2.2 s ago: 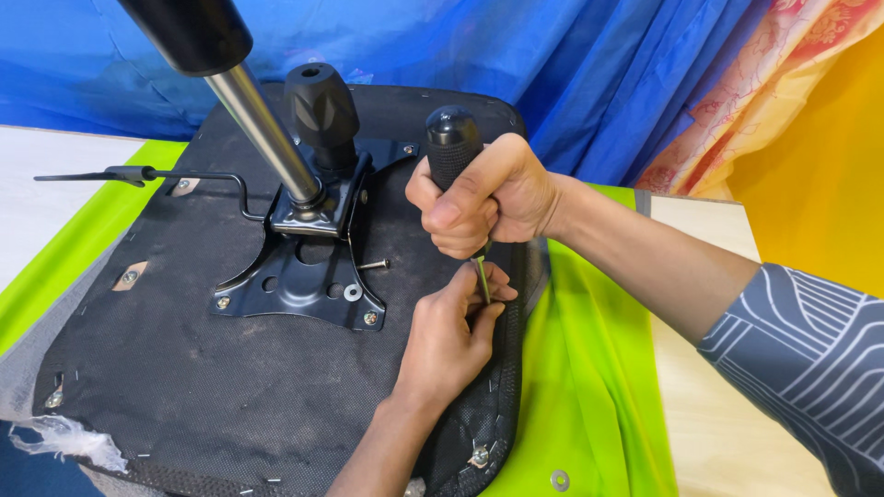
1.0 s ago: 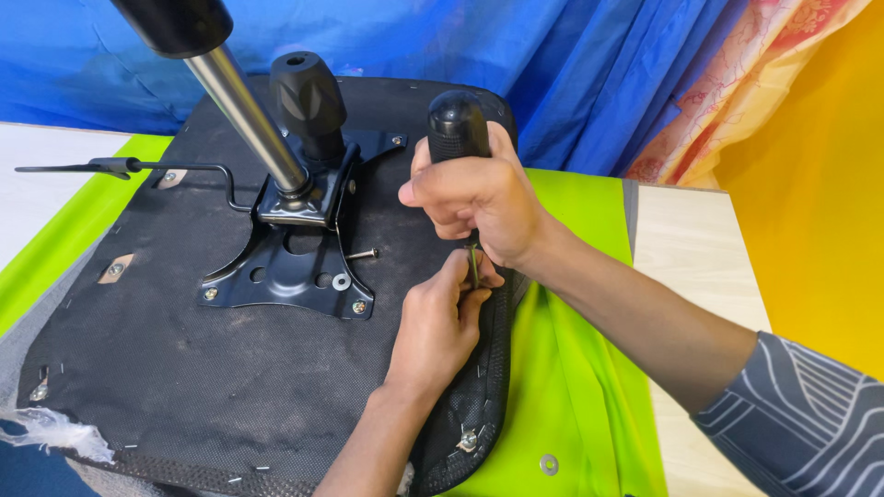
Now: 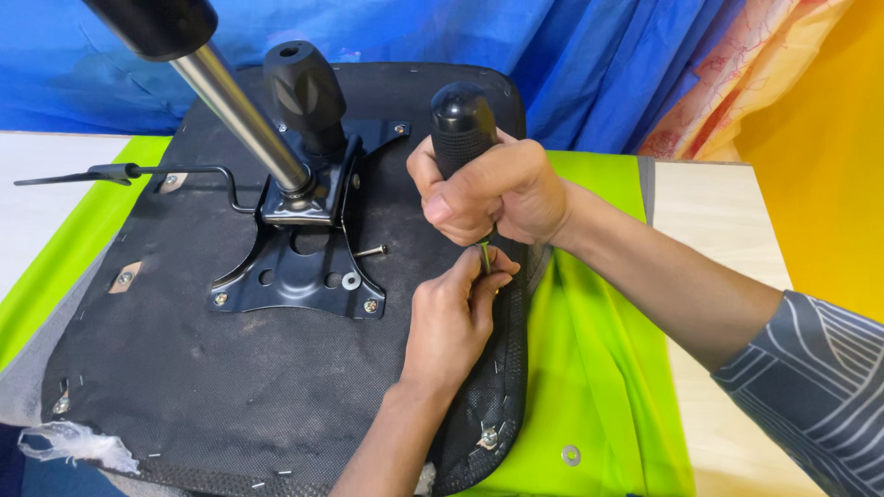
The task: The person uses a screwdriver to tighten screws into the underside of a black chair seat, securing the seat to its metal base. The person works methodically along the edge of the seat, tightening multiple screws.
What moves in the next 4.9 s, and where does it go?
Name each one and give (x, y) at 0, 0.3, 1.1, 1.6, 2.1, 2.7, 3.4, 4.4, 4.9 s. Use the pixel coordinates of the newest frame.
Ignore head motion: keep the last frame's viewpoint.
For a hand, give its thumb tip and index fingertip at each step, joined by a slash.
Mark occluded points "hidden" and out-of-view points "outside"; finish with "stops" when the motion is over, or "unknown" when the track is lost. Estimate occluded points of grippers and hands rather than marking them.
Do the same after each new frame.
black-handled screwdriver: (467, 155) (489, 154) (467, 174) (511, 166) (501, 194) (729, 172) (741, 135) (567, 19) (549, 29)
long silver screw: (372, 251) (372, 251) (372, 251) (372, 251) (372, 251) (429, 206) (491, 157) (495, 167) (491, 173)
silver screw: (488, 276) (489, 277) (493, 293) (497, 292) (492, 296) (487, 300) stops
left hand: (500, 272)/(497, 264) (502, 275)/(499, 268) (493, 273)/(495, 258) (496, 278)/(503, 265) (490, 291)/(496, 266) (384, 260)/(388, 241) (484, 155)/(486, 134) (489, 166)/(493, 149) (487, 171)/(488, 153)
right hand: (446, 206)/(479, 199) (449, 194)/(480, 198) (441, 225)/(471, 222) (465, 211)/(490, 209) (445, 208)/(471, 221) (699, 131)/(724, 136) (703, 90)/(732, 106) (532, 38)/outside (507, 45)/outside

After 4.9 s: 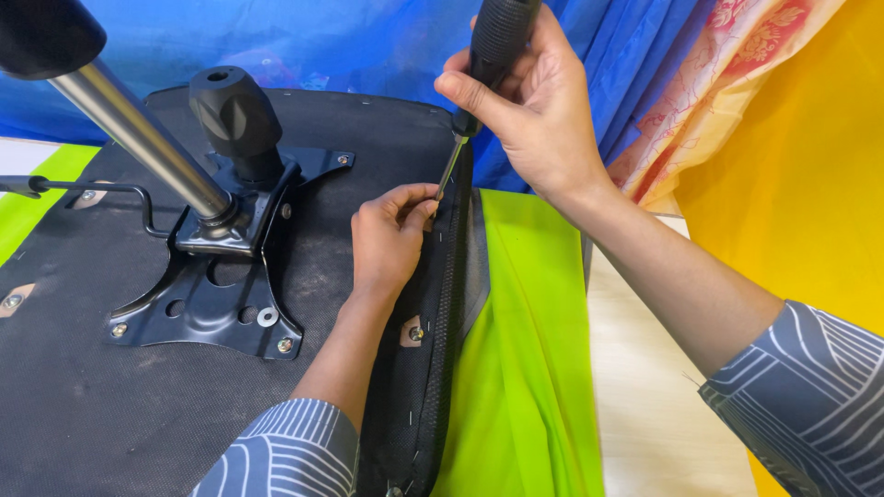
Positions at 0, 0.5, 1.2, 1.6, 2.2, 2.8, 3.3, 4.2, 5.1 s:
black-handled screwdriver: (486, 76) (471, 64) (466, 62) (445, 57) (424, 76) (424, 66) (425, 64) (418, 52) (474, 67)
left hand: (432, 203)/(435, 186) (430, 203)/(434, 184) (436, 204)/(435, 183) (431, 207)/(436, 186) (431, 208)/(424, 198) (434, 209)/(419, 201) (433, 208)/(422, 196) (434, 204)/(425, 194) (436, 202)/(430, 189)
right hand: (446, 86)/(484, 30) (434, 90)/(461, 28) (446, 116)/(443, 54) (416, 113)/(429, 85) (420, 133)/(412, 119) (416, 126)/(410, 93) (410, 132)/(417, 89) (422, 125)/(418, 69) (419, 107)/(452, 88)

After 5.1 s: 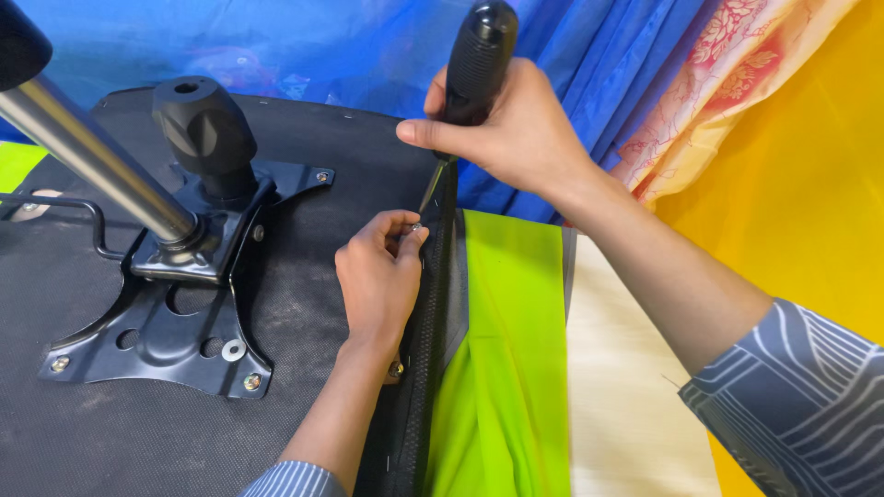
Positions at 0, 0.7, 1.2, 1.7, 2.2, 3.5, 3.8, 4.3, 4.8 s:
black-handled screwdriver: (467, 99) (494, 67) (467, 68) (456, 98) (469, 101) (431, 95) (437, 87) (450, 93) (456, 93)
left hand: (419, 231)/(414, 217) (411, 229)/(396, 203) (412, 226)/(407, 210) (409, 226)/(405, 208) (413, 231)/(403, 201) (420, 224)/(411, 214) stops
right hand: (406, 138)/(442, 119) (460, 124)/(459, 75) (436, 119)/(455, 61) (432, 150)/(442, 89) (442, 147)/(457, 82) (429, 145)/(417, 121) (415, 142)/(428, 107) (394, 143)/(452, 137) (413, 137)/(419, 98)

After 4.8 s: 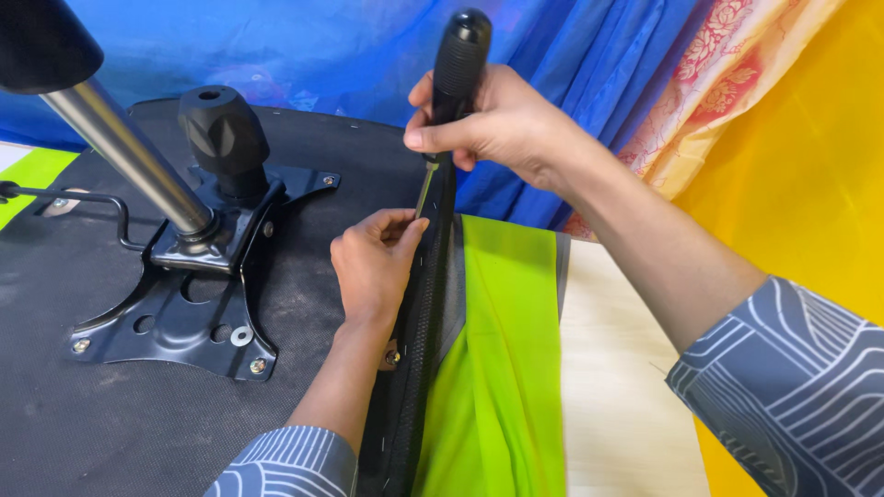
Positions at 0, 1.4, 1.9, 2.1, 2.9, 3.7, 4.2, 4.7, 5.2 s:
black-handled screwdriver: (452, 99) (406, 94) (434, 97) (434, 97) (455, 99) (450, 111) (426, 108) (469, 110) (437, 97)
left hand: (421, 219)/(410, 210) (423, 225)/(421, 215) (426, 219)/(419, 209) (423, 218)/(418, 207) (426, 219)/(420, 204) (427, 209)/(422, 200) stops
right hand: (412, 138)/(418, 104) (406, 148)/(414, 127) (416, 155)/(439, 123) (417, 151)/(428, 78) (423, 145)/(451, 75) (406, 168)/(439, 129) (402, 157)/(425, 140) (437, 141)/(444, 89) (413, 144)/(416, 117)

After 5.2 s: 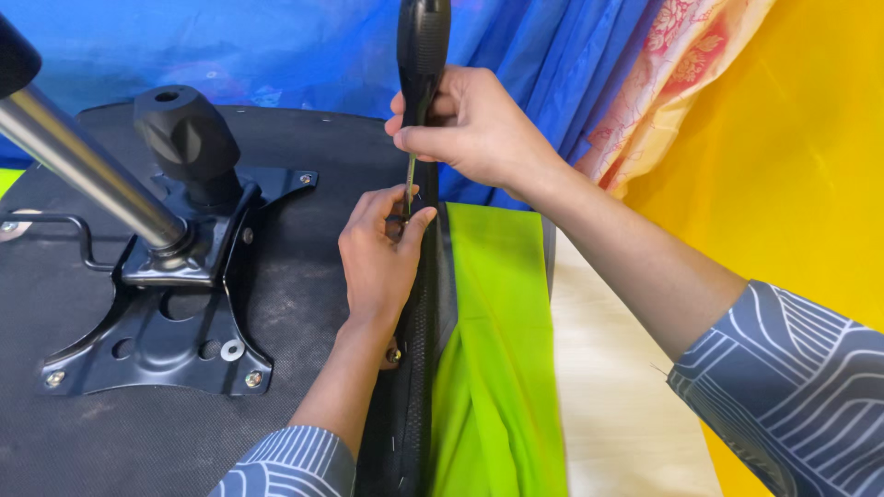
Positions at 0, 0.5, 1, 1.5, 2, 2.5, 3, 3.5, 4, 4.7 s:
black-handled screwdriver: (418, 86) (413, 98) (415, 106) (417, 112) (410, 101) (427, 107) (430, 101) (403, 173) (419, 85) (461, 130)
left hand: (423, 212)/(409, 191) (400, 214)/(401, 196) (404, 220)/(394, 202) (408, 219)/(402, 203) (407, 225)/(401, 203) (402, 220)/(401, 197) (405, 222)/(405, 198) (402, 221)/(404, 199) (415, 219)/(401, 202) (416, 221)/(404, 204)
right hand: (398, 138)/(397, 108) (393, 153)/(395, 105) (399, 174)/(411, 139) (414, 177)/(399, 153) (409, 164)/(395, 144) (422, 174)/(399, 148) (423, 169)/(399, 143) (424, 210)/(406, 192) (407, 142)/(394, 114) (433, 181)/(428, 145)

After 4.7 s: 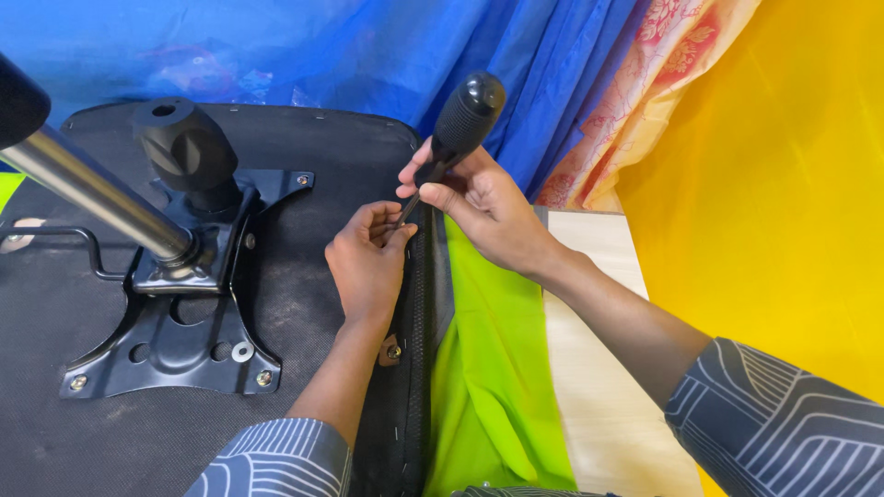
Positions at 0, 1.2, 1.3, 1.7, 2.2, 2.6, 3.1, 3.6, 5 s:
black-handled screwdriver: (450, 142) (405, 114) (405, 101) (394, 118) (384, 114) (403, 110) (385, 113) (412, 101) (420, 116)
right hand: (424, 192)/(419, 156) (382, 178)/(404, 102) (382, 165)/(394, 99) (378, 169)/(384, 146) (366, 163)/(361, 125) (387, 164)/(400, 129) (383, 167)/(376, 143) (394, 152)/(413, 105) (415, 171)/(406, 145)

